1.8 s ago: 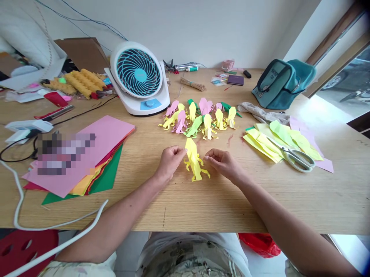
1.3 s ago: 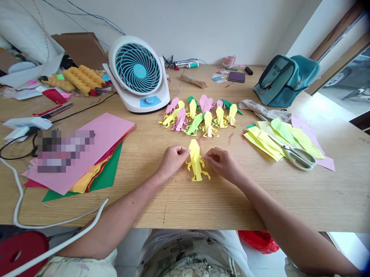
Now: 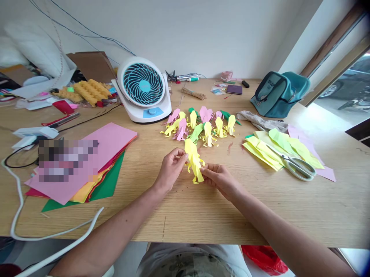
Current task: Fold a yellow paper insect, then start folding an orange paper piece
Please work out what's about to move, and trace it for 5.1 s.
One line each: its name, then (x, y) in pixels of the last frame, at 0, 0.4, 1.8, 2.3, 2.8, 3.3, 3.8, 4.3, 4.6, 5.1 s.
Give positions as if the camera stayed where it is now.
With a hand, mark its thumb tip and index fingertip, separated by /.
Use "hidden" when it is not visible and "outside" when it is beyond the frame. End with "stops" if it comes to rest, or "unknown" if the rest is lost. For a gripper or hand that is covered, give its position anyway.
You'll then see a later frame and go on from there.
yellow paper insect: (194, 160) (194, 161) (198, 165) (198, 167) (197, 168) (198, 169) (197, 170) (204, 172) (202, 175) (204, 172)
left hand: (190, 155)/(187, 159) (192, 155)/(190, 158) (195, 161)/(190, 165) (195, 160)/(190, 165) (194, 161)/(190, 165) (195, 162)/(191, 166) (197, 163)/(193, 167) (201, 167)/(198, 165) (202, 172)/(196, 172) (202, 167)/(200, 165)
right hand: (199, 168)/(200, 176) (198, 169)/(202, 178) (195, 170)/(200, 171) (205, 161)/(204, 166) (202, 165)/(205, 168) (202, 165)/(205, 170) (205, 162)/(201, 167) (203, 167)/(203, 168) (200, 173)/(201, 171) (203, 167)/(202, 167)

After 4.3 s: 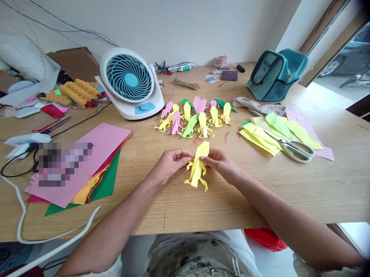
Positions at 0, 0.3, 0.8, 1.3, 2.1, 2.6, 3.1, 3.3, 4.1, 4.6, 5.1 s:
yellow paper insect: (199, 163) (197, 167) (199, 163) (199, 160) (194, 160) (195, 159) (196, 152) (195, 152) (194, 155) (194, 147) (200, 158)
left hand: (195, 159)/(193, 157) (197, 164)/(192, 165) (196, 158)/(195, 157) (196, 167)/(196, 156) (187, 153)/(192, 148) (182, 147)/(185, 139) (182, 146)/(186, 150) (178, 143)/(183, 148) (186, 149)/(187, 155) (181, 146)/(182, 150) (182, 148)/(188, 152)
right hand: (197, 159)/(198, 160) (194, 165)/(196, 163) (197, 158)/(198, 159) (205, 146)/(205, 149) (199, 155)/(202, 157) (201, 153)/(200, 154) (205, 150)/(204, 149) (204, 151)/(204, 150) (200, 155)/(198, 154) (202, 150)/(202, 145) (206, 148)/(205, 151)

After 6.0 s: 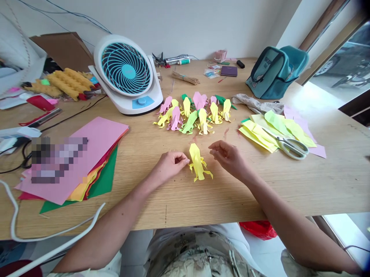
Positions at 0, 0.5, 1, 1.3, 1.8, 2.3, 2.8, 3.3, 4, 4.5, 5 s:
yellow paper insect: (197, 162) (197, 162) (196, 163) (196, 162) (215, 133) (226, 118) stops
left hand: (189, 161)/(187, 166) (193, 169)/(184, 174) (192, 149)/(189, 155) (197, 149)/(190, 155) (217, 122)/(206, 128) (226, 113)/(220, 113) (219, 112)/(218, 113) (213, 152)/(215, 155) (211, 160)/(216, 162) (216, 151)/(219, 154) (215, 153)/(218, 157)
right hand: (211, 152)/(210, 151) (205, 169)/(214, 178) (212, 159)/(214, 165) (214, 160)/(214, 165) (239, 142)/(236, 144) (247, 139)/(243, 141) (248, 138)/(244, 140) (252, 137)/(248, 137) (227, 133)/(227, 130) (229, 132)/(228, 134) (227, 132)/(226, 134)

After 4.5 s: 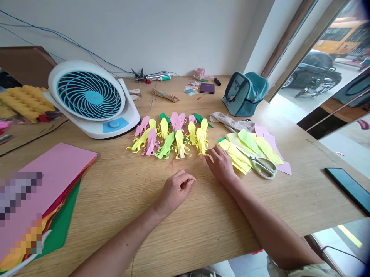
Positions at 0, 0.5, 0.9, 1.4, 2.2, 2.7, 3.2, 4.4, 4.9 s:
left hand: (191, 181)/(195, 183) (191, 183)/(195, 186) (192, 185)/(195, 189) (192, 186)/(194, 189) (191, 183)/(194, 188) (183, 178)/(186, 165) (192, 186)/(202, 177) (200, 209)/(205, 205) (192, 205)/(198, 201)
right hand: (206, 156)/(206, 157) (204, 156)/(203, 159) (204, 150)/(201, 153) (200, 151)/(199, 153) (201, 166)/(202, 173) (198, 180)/(187, 171) unknown

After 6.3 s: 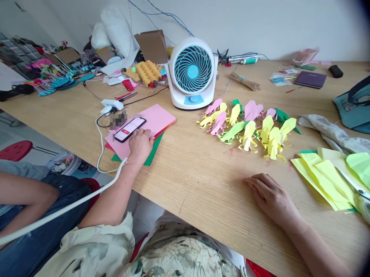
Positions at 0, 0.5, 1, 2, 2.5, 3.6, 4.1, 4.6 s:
stack of colored paper sheets: (142, 131) (142, 131) (142, 128) (141, 129) (141, 129) (140, 124) (142, 122) hidden
right hand: (250, 186)/(242, 181) (252, 183)/(245, 182) (253, 182)/(246, 183) (251, 185)/(243, 181) (249, 184)/(240, 181) (146, 158)/(146, 160) (143, 156)/(146, 159) (143, 160)/(148, 162)

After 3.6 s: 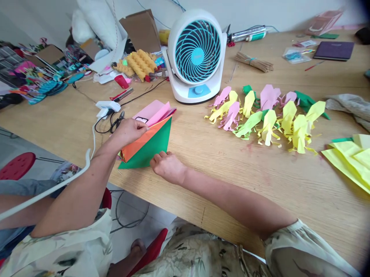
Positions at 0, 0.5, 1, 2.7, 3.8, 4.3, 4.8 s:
right hand: (156, 164)/(156, 166) (153, 163)/(156, 165) (154, 167)/(158, 169) (154, 137)/(155, 138) (151, 140)/(154, 142) (152, 143)/(154, 142) (152, 143)/(154, 141)

